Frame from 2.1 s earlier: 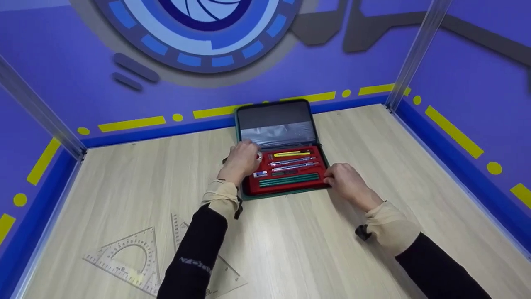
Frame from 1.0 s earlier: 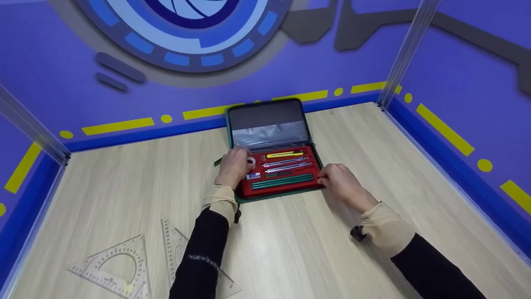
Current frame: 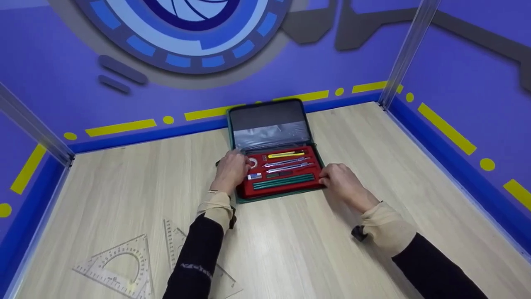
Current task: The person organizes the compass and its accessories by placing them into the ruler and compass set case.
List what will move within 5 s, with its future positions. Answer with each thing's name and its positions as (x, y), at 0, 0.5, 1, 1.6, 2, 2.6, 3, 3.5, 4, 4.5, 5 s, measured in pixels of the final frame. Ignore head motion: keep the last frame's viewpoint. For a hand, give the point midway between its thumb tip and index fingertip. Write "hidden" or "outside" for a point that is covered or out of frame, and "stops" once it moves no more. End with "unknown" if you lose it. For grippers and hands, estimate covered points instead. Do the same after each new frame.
long clear set square: (176, 246) (176, 246) (176, 246) (176, 246) (176, 246) (201, 270) (204, 267) (202, 266) (201, 265) stops
left hand: (252, 168) (243, 168) (237, 178) (208, 221) (200, 267) (201, 286) (209, 292) (206, 294) (204, 293) (206, 292) (206, 289)

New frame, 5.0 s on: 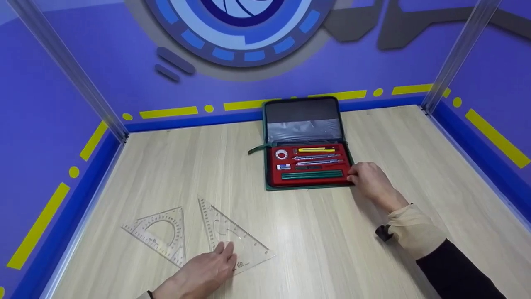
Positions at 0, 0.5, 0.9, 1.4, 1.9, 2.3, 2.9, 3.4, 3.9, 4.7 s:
long clear set square: (230, 238) (230, 239) (229, 238) (238, 244) (237, 243) (237, 240) (246, 198) (256, 172) (258, 156) (308, 107)
left hand: (230, 262) (232, 264) (240, 275) (250, 284) (239, 261) (237, 243) (241, 200) (250, 174) (249, 152) (307, 104)
right hand: (352, 180) (352, 181) (352, 181) (351, 181) (350, 179) (350, 155) (346, 133) (345, 132) (345, 134) (349, 122)

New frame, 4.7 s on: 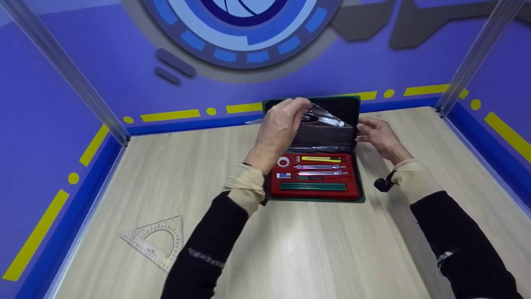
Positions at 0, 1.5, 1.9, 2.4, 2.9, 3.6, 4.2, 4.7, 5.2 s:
long clear set square: (314, 115) (331, 111) (332, 113) (329, 113) (330, 114) (331, 121) (335, 128) (335, 127) (330, 115)
left hand: (313, 111) (336, 106) (332, 106) (325, 110) (324, 110) (330, 122) (333, 131) (332, 127) (320, 119)

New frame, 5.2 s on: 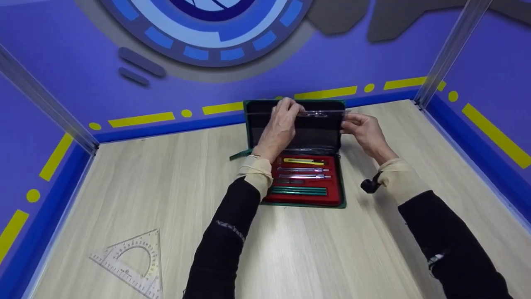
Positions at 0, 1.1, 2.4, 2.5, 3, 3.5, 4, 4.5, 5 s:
long clear set square: (309, 114) (310, 117) (311, 122) (311, 125) (308, 120) (306, 124) (306, 125) (308, 125) (311, 125)

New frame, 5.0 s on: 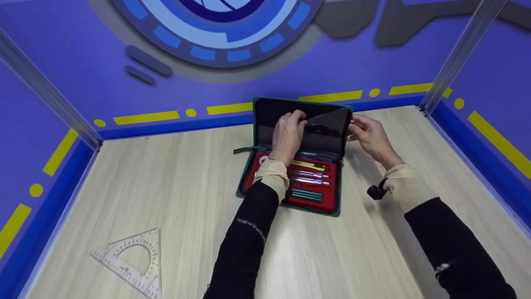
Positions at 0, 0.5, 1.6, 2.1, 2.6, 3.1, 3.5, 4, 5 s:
clear set square with protractor: (136, 259) (136, 259) (136, 259) (136, 259) (134, 278) (134, 287) (132, 288) (132, 287) (136, 286)
left hand: (308, 123) (309, 130) (228, 186) (186, 221) (157, 249) (160, 252) (159, 253) (164, 250) (164, 250)

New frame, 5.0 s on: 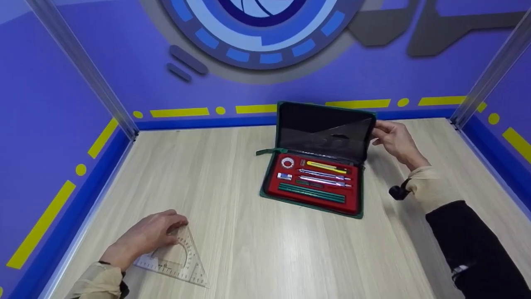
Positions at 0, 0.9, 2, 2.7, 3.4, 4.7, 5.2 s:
clear set square with protractor: (174, 257) (193, 233) (331, 117) (335, 118) (338, 123) (329, 129) (330, 130)
left hand: (188, 235) (192, 216) (317, 109) (332, 111) (334, 115) (317, 123) (319, 124)

